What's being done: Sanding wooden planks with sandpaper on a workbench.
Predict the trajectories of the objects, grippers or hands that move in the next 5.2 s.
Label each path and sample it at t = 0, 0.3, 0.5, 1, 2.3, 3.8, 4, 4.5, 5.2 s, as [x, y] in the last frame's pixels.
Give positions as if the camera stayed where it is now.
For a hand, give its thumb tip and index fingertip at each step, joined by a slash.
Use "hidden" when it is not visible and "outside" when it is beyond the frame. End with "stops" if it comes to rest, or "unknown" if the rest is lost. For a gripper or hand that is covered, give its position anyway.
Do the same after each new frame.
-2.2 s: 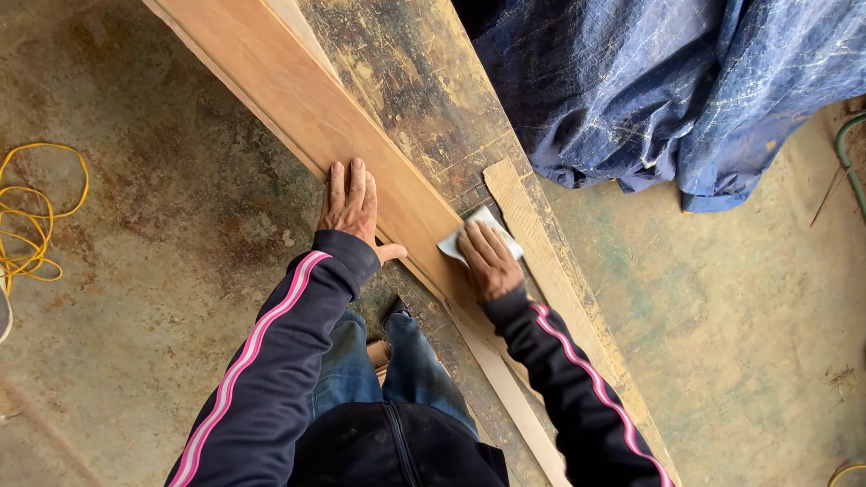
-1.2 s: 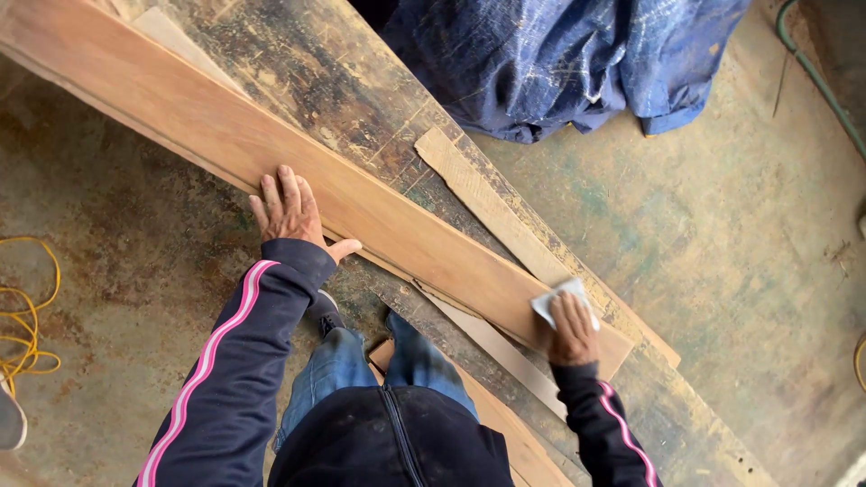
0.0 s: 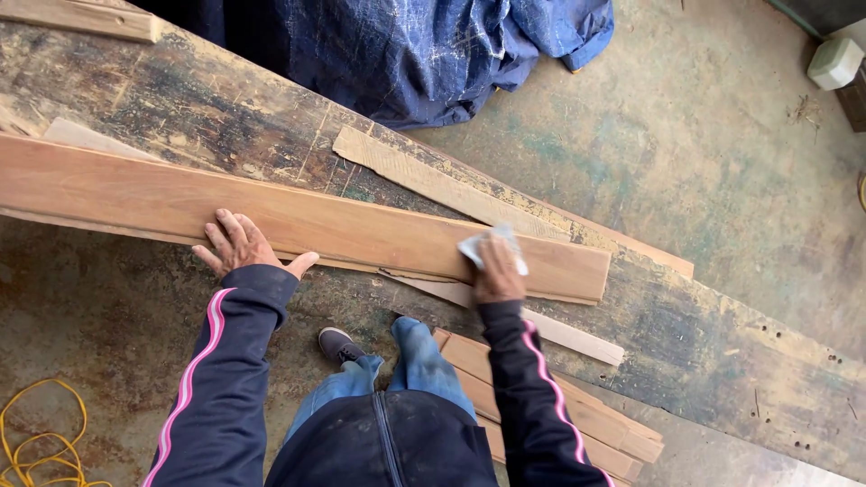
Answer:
pale gray folded sandpaper: [492, 252] [538, 271] [447, 274] [447, 274] [583, 303] [593, 259] [529, 249] [571, 246] [435, 256]
right hand: [487, 269]/[484, 243] [521, 276]/[526, 253] [450, 298]/[441, 269] [448, 294]/[446, 266] [559, 306]/[559, 293] [567, 265]/[568, 248] [507, 255]/[511, 234] [536, 241]/[545, 226] [434, 277]/[433, 250]

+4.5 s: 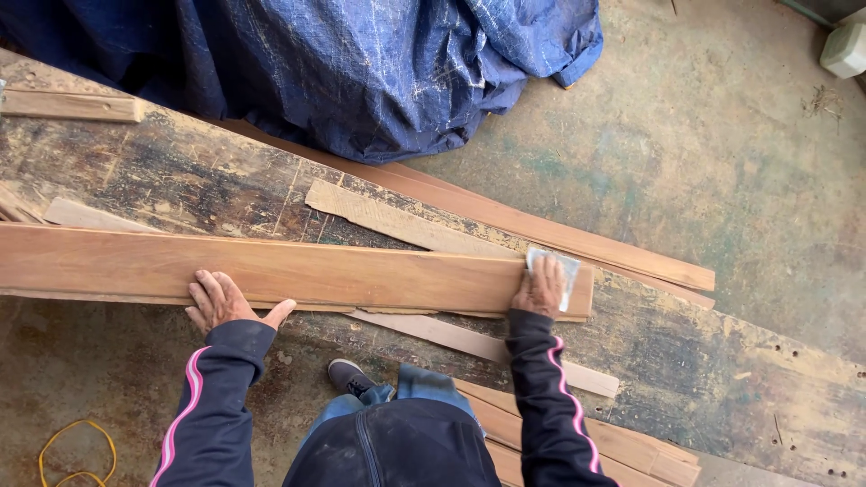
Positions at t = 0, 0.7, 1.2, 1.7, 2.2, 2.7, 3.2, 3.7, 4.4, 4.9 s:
pale gray folded sandpaper: [552, 275] [412, 296] [452, 305] [516, 288] [502, 293] [505, 284] [507, 288] [449, 291] [571, 320] [448, 294]
right hand: [518, 271]/[525, 256] [413, 316]/[409, 290] [440, 316]/[439, 295] [484, 291]/[488, 274] [479, 309]/[476, 289] [495, 309]/[480, 290] [497, 313]/[486, 292] [440, 316]/[434, 292] [546, 322]/[552, 310] [436, 310]/[426, 295]

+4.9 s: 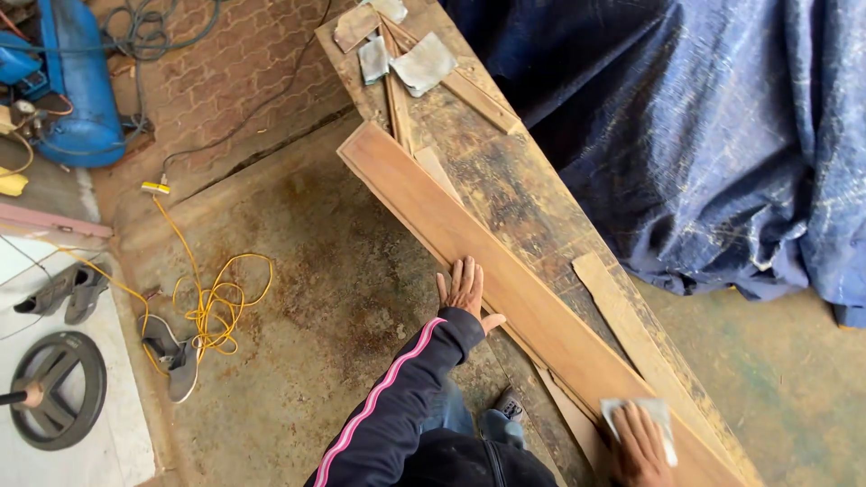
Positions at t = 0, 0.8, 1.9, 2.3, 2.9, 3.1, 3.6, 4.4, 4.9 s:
long wide wooden plank: [511, 291] [504, 279] [503, 258] [449, 221] [477, 261] [472, 254] [487, 260] [493, 274] [471, 257]
pale gray folded sandpaper: [639, 426] [407, 181] [468, 161] [424, 158] [460, 219] [376, 180] [440, 219] [570, 348] [449, 265]
left hand: [499, 317]/[473, 263] [367, 149]/[373, 159] [326, 90]/[343, 74] [322, 102]/[343, 97] [324, 108]/[338, 103] [312, 97]/[330, 85] [311, 94]/[328, 82] [314, 100]/[331, 105] [320, 96]/[345, 117]
right hand: [613, 427]/[618, 409] [398, 207]/[399, 181] [438, 176]/[461, 151] [400, 166]/[411, 133] [431, 212]/[448, 194] [368, 201]/[374, 167] [428, 222]/[442, 202] [550, 330]/[561, 324] [427, 264]/[438, 246]

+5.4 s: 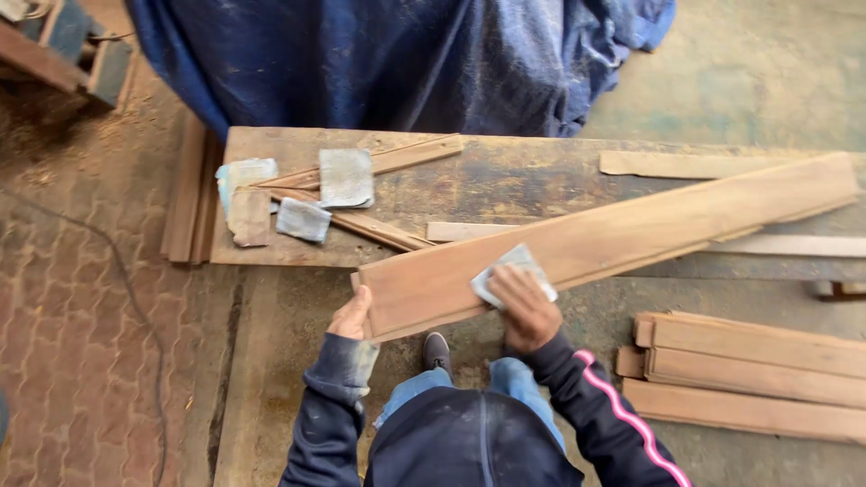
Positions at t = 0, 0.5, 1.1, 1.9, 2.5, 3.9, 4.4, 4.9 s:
long wide wooden plank: [622, 237] [596, 227] [660, 222] [610, 211] [560, 222] [665, 197] [669, 197] [698, 181]
pale gray folded sandpaper: [514, 277] [680, 279] [721, 213] [578, 217] [586, 212] [864, 189] [864, 167] outside
worn brown sandpaper: [249, 216] [249, 216] [249, 216] [253, 213] hidden [719, 197] [723, 196] [762, 190]
left hand: [360, 288]/[385, 281] [381, 275]/[363, 268] [509, 215]/[472, 189] [273, 231]/[239, 220] [368, 233]/[376, 215] [687, 226]/[704, 201] [691, 224]/[706, 200] [731, 218]/[751, 193]
right hand: [516, 308]/[499, 282] [707, 270]/[693, 274] [683, 217]/[690, 205] [578, 224]/[573, 206] [580, 221]/[585, 198] [834, 191]/[842, 178] [836, 164]/[844, 152] outside

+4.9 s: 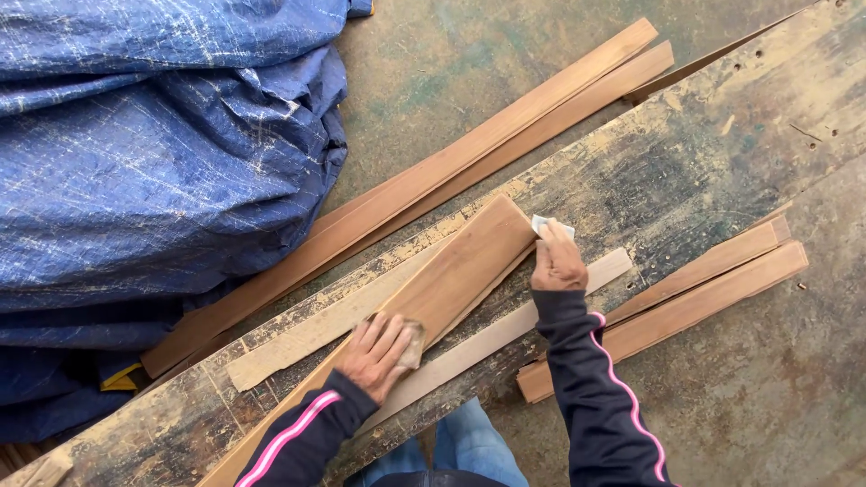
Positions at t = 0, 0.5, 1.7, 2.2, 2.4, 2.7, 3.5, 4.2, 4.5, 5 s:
pale gray folded sandpaper: [552, 230] [579, 285] [458, 314] [459, 319] [537, 243] [476, 302] [483, 290] [498, 220] [415, 295] [528, 240]
worn brown sandpaper: [401, 342] [462, 295] [358, 373] [351, 376] [351, 378] [350, 378] [347, 375] [347, 380] [345, 381] [442, 296]
left hand: [405, 363]/[408, 327] [459, 319]/[468, 283] [350, 402]/[358, 368] [350, 405]/[357, 371] [347, 408]/[356, 373] [347, 408]/[355, 373] [348, 406]/[355, 370] [348, 408]/[355, 372] [347, 408]/[355, 372] [445, 313]/[454, 279]
right hand: [540, 244]/[541, 229] [584, 294]/[588, 276] [445, 325]/[443, 304] [449, 327]/[448, 305] [522, 253]/[523, 239] [474, 302]/[471, 287] [467, 295]/[464, 280] [479, 231]/[476, 216] [414, 300]/[405, 282] [527, 256]/[527, 241]

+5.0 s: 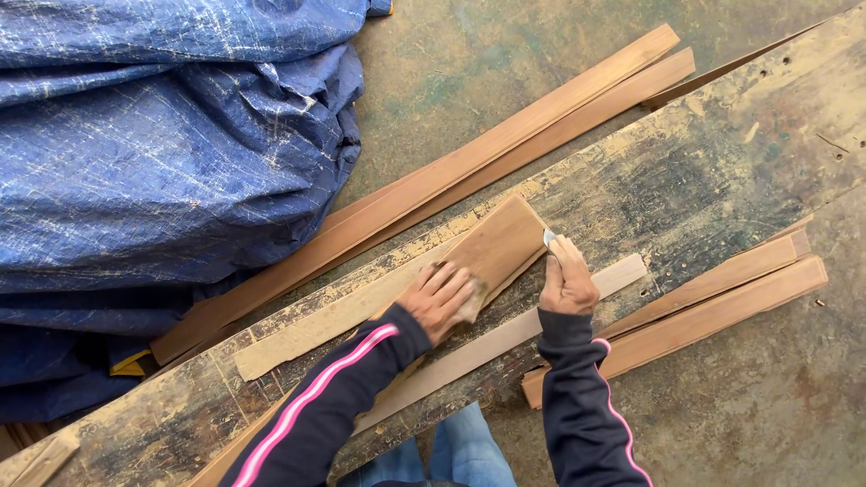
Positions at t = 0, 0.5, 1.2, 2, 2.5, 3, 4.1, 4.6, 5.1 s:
long wide wooden plank: [309, 399] [319, 394] [291, 429] [257, 462] [265, 457] [280, 452] [282, 450] [312, 425] [313, 412]
pale gray folded sandpaper: [551, 241] [632, 305] [521, 263] [325, 405] [345, 377] [385, 351] [370, 401] [520, 251] [520, 248]
worn brown sandpaper: [461, 294] [485, 288] [295, 445] [255, 481] [256, 477] [258, 479] [259, 478] [447, 334] [401, 368]
left hand: [461, 312]/[471, 278] [478, 308]/[492, 279] [300, 468]/[301, 430] outside/[253, 474] outside/[254, 471] outside/[255, 472] outside/[257, 471] [438, 368]/[439, 333] [406, 388]/[401, 352]
right hand: [549, 257]/[549, 241] [633, 321]/[638, 306] [492, 271]/[495, 255] [323, 406]/[310, 388] [342, 378]/[333, 360] [372, 372]/[363, 350] [377, 405]/[363, 387] [498, 258]/[501, 244] [498, 257]/[499, 240]

